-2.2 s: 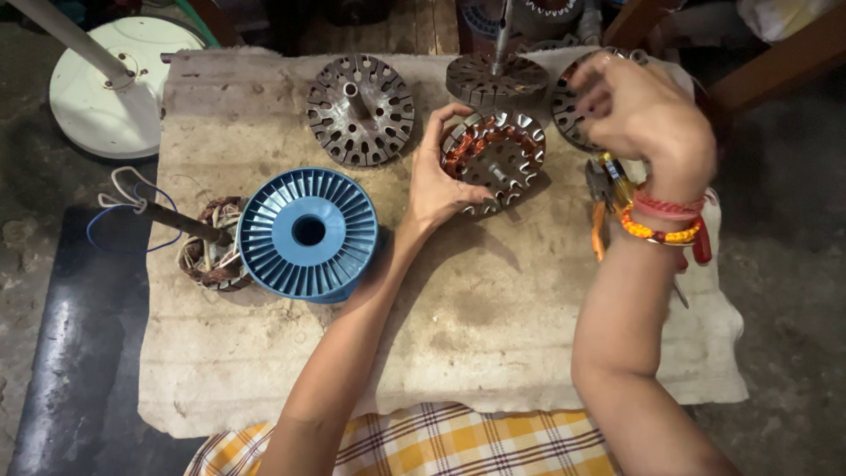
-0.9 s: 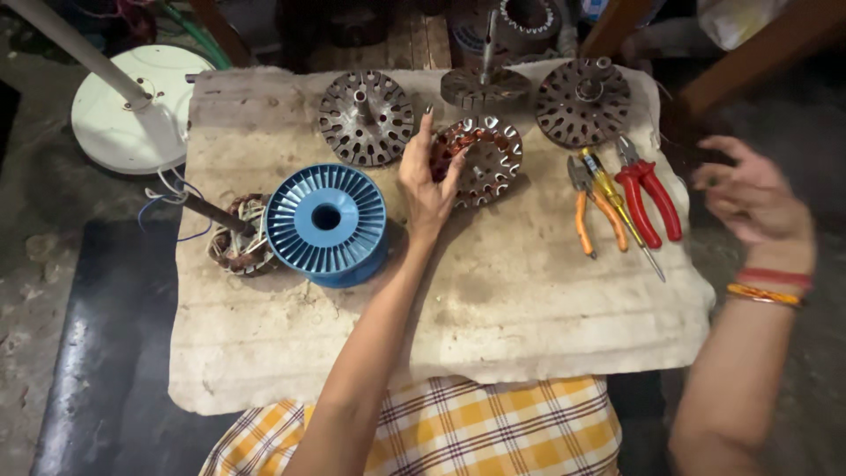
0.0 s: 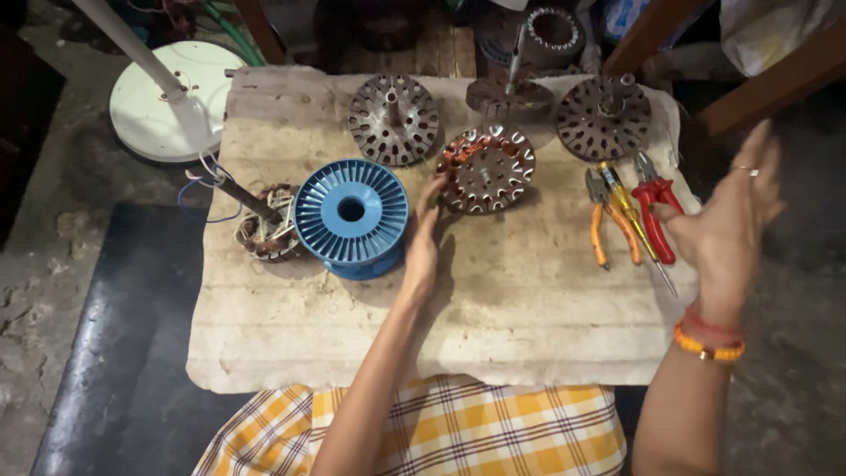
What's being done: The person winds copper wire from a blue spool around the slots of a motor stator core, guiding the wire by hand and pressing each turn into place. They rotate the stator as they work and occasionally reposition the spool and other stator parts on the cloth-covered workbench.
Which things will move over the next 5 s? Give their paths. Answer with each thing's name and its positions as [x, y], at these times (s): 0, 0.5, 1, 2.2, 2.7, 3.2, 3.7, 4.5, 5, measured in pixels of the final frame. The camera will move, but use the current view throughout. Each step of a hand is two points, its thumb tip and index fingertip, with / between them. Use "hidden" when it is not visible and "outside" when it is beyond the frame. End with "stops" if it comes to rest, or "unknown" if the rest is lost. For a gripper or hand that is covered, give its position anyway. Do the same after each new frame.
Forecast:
blue spool of copper wire: [353, 219] [353, 219] [351, 216] [332, 183] [389, 199] [379, 193] [352, 176] [376, 199] [425, 207]
stator core with partial copper windings: [485, 169] [485, 169] [441, 161] [447, 152] stops
left hand: [433, 209]/[443, 184] [397, 274]/[356, 256] [385, 237]/[332, 217] [379, 220]/[365, 198] [413, 211]/[403, 186] [410, 211]/[398, 185] [379, 204]/[367, 182] [334, 183]/[373, 172] [409, 205]/[414, 182]
right hand: [658, 209]/[758, 126] [419, 137]/[430, 91] [460, 160]/[448, 149] [718, 199]/[708, 184] [474, 144]/[447, 114] [457, 170]/[446, 156] [416, 223]/[396, 223] [434, 225]/[417, 206] [477, 198]/[467, 177]

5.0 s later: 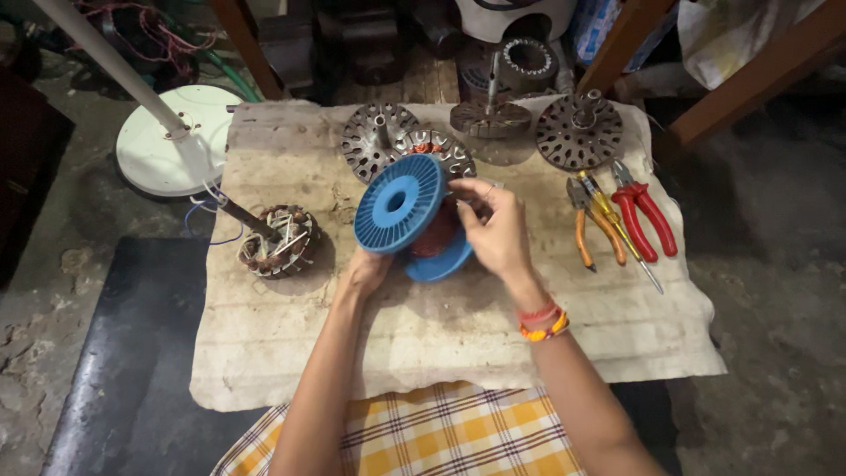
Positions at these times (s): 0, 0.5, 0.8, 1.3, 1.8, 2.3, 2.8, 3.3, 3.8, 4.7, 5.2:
blue spool of copper wire: [416, 219] [405, 209] [408, 205] [411, 197] [421, 160] [433, 203] [398, 178] [401, 192] [428, 236] [382, 197] [380, 180]
left hand: [401, 217]/[406, 197] [382, 229]/[382, 195] [382, 219]/[390, 207] [384, 213]/[406, 201] [370, 170]/[414, 154] [439, 224]/[410, 195] [366, 191]/[414, 179] [364, 199]/[402, 186] [400, 224]/[411, 214] [398, 237]/[377, 212] [393, 226]/[364, 192]
right hand: [464, 207]/[453, 187] [409, 266]/[406, 263] [416, 273]/[406, 272] [445, 266]/[435, 269] [460, 234]/[459, 233] [499, 174]/[483, 158] [432, 263]/[444, 264] [460, 279]/[470, 278] [495, 199]/[495, 190] [454, 283]/[447, 257] [467, 291]/[443, 259]

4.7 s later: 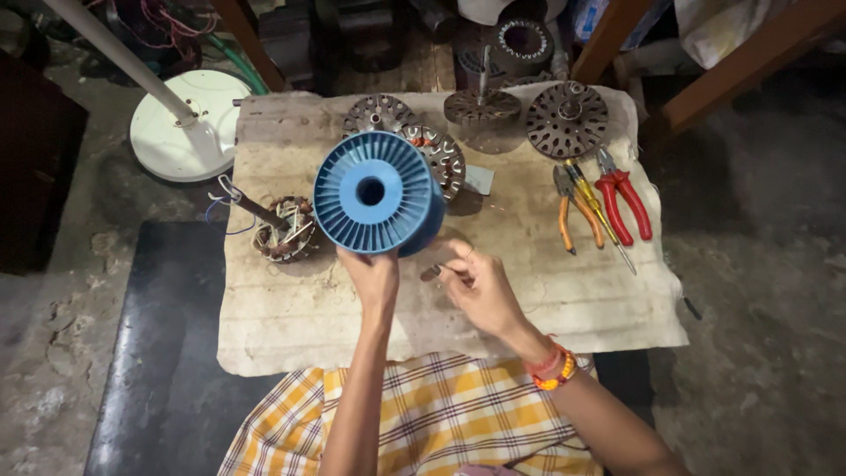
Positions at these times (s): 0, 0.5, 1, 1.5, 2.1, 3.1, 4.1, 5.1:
blue spool of copper wire: [378, 194] [374, 184] [432, 197] [429, 221] [391, 200] [386, 194] [395, 239] [371, 223]
left hand: [393, 230]/[374, 207] [386, 224]/[360, 196] [386, 195]/[414, 186] [429, 236]/[412, 214] [406, 234]/[386, 214] [377, 208]/[391, 198] [403, 248]/[383, 222] [343, 224]/[360, 214]
right hand: [442, 270]/[436, 247] [454, 277]/[434, 248] [451, 231]/[440, 231] [476, 221]/[473, 222] [449, 246]/[430, 227] [417, 265]/[409, 233] [473, 213]/[467, 208] [432, 218]/[430, 200]

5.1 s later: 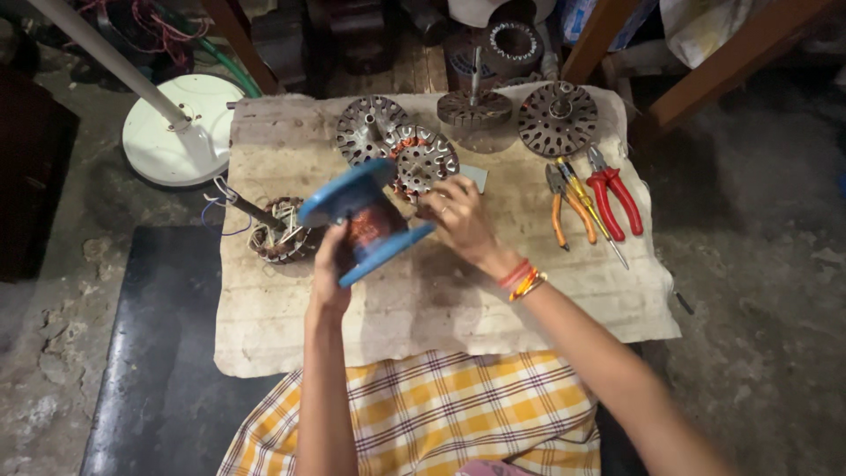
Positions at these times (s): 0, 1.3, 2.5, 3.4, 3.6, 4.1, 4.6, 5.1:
blue spool of copper wire: [366, 222] [352, 205] stops
stator core with partial copper windings: [420, 165] [429, 165] [462, 158] stops
left hand: [338, 223]/[355, 213] [384, 239]/[330, 239] [448, 165]/[420, 118] [451, 167]/[437, 137] [451, 166]/[434, 137] [450, 170]/[434, 146] [433, 166]/[440, 157] [438, 158]/[437, 150]
right hand: [427, 217]/[425, 199] [435, 144]/[436, 105] [452, 130]/[430, 97] [441, 116]/[430, 91] [437, 125]/[423, 93] [445, 141]/[421, 98] [451, 151]/[416, 105] [448, 150]/[418, 108]

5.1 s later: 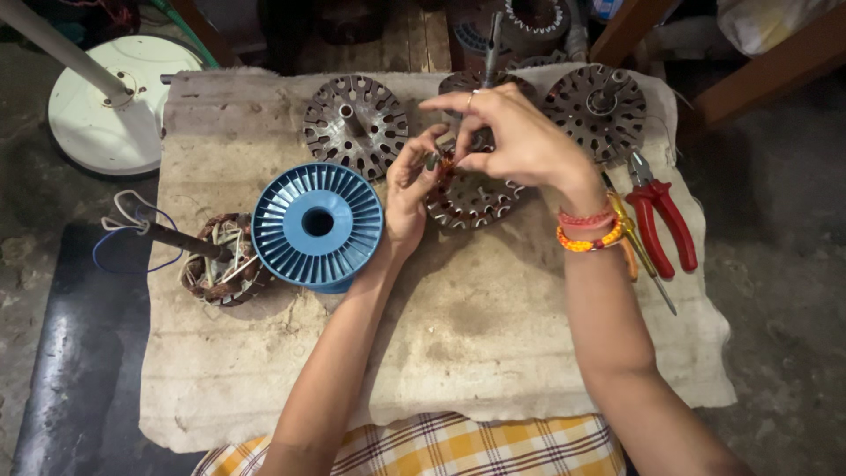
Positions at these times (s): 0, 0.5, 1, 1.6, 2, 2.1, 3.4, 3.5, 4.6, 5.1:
left hand: [440, 167]/[439, 153] [456, 180]/[442, 121] [453, 183]/[449, 126] [452, 186]/[430, 112] [453, 184]/[424, 108] [452, 184]/[426, 108] [450, 184]/[435, 121] [451, 184]/[434, 121] [459, 190]/[454, 131] [446, 189]/[443, 122]
right hand: [456, 161]/[417, 100] [479, 111]/[448, 57] [465, 107]/[440, 47] [453, 149]/[427, 58] [477, 133]/[447, 53] [483, 120]/[457, 41] [445, 138]/[438, 58] [445, 140]/[436, 57] [465, 89]/[458, 22] [463, 97]/[459, 18]

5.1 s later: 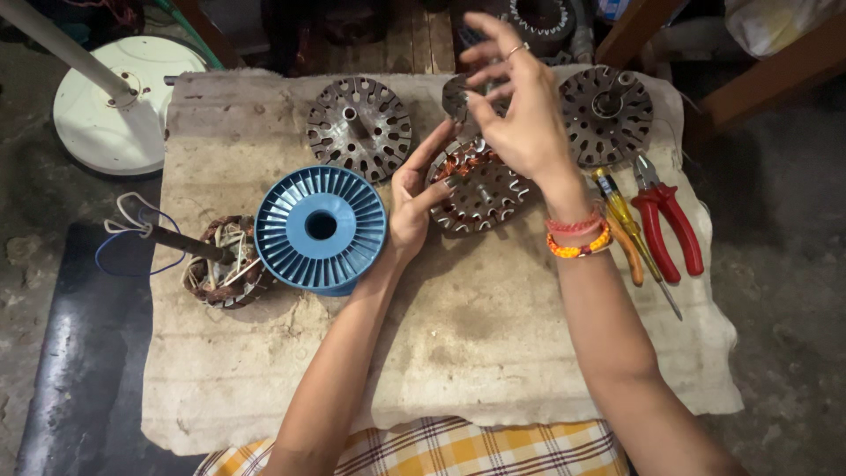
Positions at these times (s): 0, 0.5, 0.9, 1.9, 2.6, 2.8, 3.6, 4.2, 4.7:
right hand: [468, 99]/[465, 20] [462, 123]/[463, 53] [453, 140]/[445, 55] [477, 100]/[465, 9] [465, 118]/[453, 42] [459, 127]/[443, 52] [449, 146]/[432, 65] [489, 117]/[474, 52] [486, 111]/[463, 52]

